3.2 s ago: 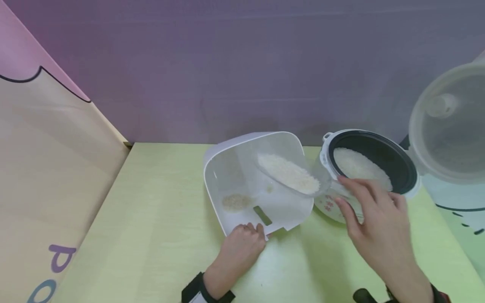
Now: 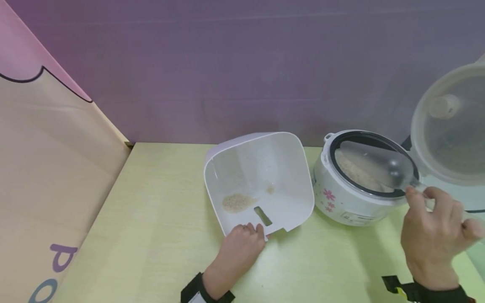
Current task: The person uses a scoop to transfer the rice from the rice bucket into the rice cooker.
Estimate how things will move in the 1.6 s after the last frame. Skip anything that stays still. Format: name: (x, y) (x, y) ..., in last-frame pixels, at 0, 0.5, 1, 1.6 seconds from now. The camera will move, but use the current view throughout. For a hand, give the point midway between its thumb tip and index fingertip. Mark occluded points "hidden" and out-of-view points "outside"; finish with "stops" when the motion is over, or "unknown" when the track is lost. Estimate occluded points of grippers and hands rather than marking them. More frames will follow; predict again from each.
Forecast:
white plastic rice bucket: (258, 182) (258, 181) (254, 174) (249, 161)
clear plastic scoop: (383, 166) (385, 168) (390, 165) (397, 162)
left hand: (261, 231) (258, 234) (253, 228) (249, 216)

